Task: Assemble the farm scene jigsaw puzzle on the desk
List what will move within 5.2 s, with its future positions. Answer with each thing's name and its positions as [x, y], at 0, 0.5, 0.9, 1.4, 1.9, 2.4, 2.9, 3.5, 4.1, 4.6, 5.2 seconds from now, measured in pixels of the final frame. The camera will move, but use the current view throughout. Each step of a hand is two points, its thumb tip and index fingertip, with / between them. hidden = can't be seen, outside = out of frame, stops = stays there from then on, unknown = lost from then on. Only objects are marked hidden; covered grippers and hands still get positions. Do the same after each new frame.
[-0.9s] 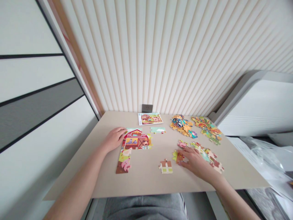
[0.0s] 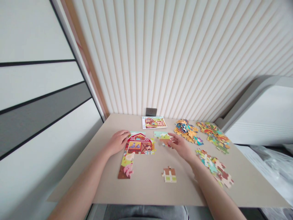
green and brown puzzle piece: [165, 141] [162, 143] [160, 147] [162, 150] [164, 150] [176, 149] stops
teal and brown puzzle piece: [208, 163] [208, 163] [208, 163] [208, 163] [208, 163] [208, 163] [208, 163] [205, 164] [200, 161] [142, 162] [149, 163]
right hand: [168, 141]/[167, 135] [164, 145]/[164, 139] [162, 150]/[162, 143] [165, 152]/[164, 147] [167, 152]/[167, 147] [189, 177]/[184, 170] [215, 190]/[219, 182] [201, 169]/[204, 159] [195, 163]/[197, 150] [149, 169]/[141, 151] [155, 168]/[150, 156]

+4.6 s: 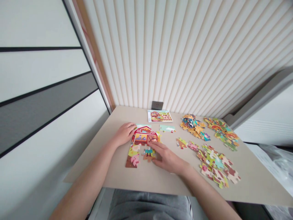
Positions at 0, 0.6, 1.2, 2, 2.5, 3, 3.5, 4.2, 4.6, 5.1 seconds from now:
teal and brown puzzle piece: [149, 153] [156, 155] [191, 159] stops
brown cow-patterned puzzle piece: hidden hidden hidden hidden hidden hidden hidden [208, 157] [216, 155] [232, 160]
right hand: [155, 160]/[147, 143] [161, 160]/[156, 148] [207, 161]/[202, 153] [221, 154]/[220, 150] [229, 155]/[230, 152] [206, 160]/[205, 152] [210, 161]/[209, 152] [209, 163]/[208, 152] [214, 158]/[216, 151] [232, 160]/[234, 157]

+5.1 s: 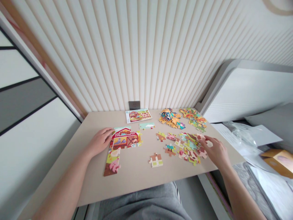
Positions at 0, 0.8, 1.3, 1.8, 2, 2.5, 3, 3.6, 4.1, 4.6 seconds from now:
green puzzle piece with dark markings: hidden [193, 138] [193, 138] [208, 139] [211, 143] stops
green puzzle piece with white fence: hidden hidden hidden hidden hidden [194, 143] [159, 148] [125, 154] stops
right hand: [201, 140]/[204, 137] [203, 144]/[203, 140] [191, 141]/[192, 136] [205, 140]/[206, 136] [207, 143]/[208, 139] [194, 143]/[194, 136] [163, 153]/[158, 141] [131, 159]/[122, 149] stops

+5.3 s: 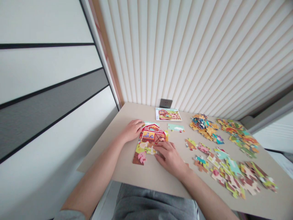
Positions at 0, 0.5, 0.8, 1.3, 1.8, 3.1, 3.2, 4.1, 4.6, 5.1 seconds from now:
green and brown puzzle piece: [191, 144] [191, 144] [191, 144] [191, 144] [191, 144] [191, 144] [192, 144] [152, 147] [154, 155] [155, 156]
green puzzle piece with white fence: [152, 150] [151, 149] [151, 150] [152, 153] [165, 140] hidden hidden hidden hidden hidden
right hand: [157, 155]/[152, 149] [156, 156]/[151, 149] [155, 157]/[152, 148] [155, 158]/[153, 145] [169, 144]/[168, 135] [195, 150]/[192, 140] [193, 149]/[190, 139] [154, 152]/[151, 142] [158, 153]/[153, 146] [157, 164]/[154, 151]

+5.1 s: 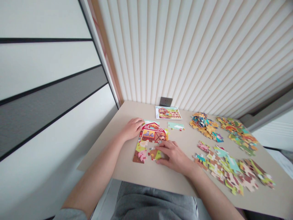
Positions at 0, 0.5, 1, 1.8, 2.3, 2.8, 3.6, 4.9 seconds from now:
green and brown puzzle piece: [155, 154] [158, 155] [158, 156] [152, 147] stops
right hand: [157, 162]/[154, 149] [158, 165]/[157, 149] [156, 166]/[157, 148] [151, 155]/[153, 142] [152, 154]/[149, 144] [152, 158]/[149, 150] [196, 165]/[190, 160] [186, 167]/[181, 159]

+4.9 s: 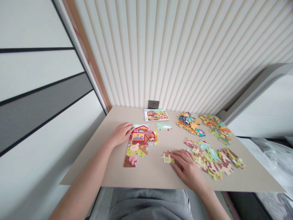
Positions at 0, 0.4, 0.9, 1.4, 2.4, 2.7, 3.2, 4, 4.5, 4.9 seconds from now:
green puzzle piece with dark markings: [234, 158] [234, 158] [234, 158] [234, 158] [234, 158] [234, 158] [241, 164] [153, 155] [151, 155] [154, 152]
right hand: [175, 163]/[170, 156] [189, 172]/[184, 166] [214, 180]/[212, 173] [214, 176]/[213, 167] [222, 173]/[225, 165] [223, 168]/[228, 162] [240, 166]/[248, 162] [162, 155]/[153, 145] [156, 159]/[151, 149] [158, 158]/[155, 148]

